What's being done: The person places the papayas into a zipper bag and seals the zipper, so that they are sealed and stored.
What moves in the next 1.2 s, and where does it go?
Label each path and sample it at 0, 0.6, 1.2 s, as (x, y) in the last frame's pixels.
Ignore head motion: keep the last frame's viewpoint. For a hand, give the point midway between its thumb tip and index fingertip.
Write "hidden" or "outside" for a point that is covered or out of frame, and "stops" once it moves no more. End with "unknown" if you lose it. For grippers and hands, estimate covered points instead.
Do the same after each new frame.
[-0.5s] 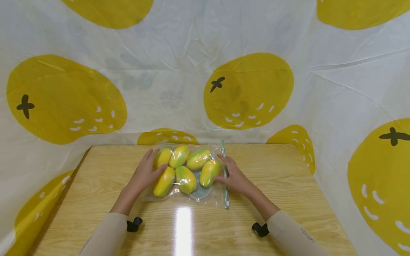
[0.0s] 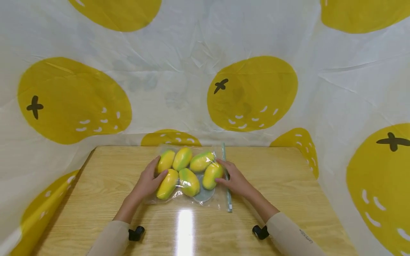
clear zipper bag of papayas: (190, 176) (202, 175) (211, 172)
right hand: (219, 169) (231, 168) (241, 165)

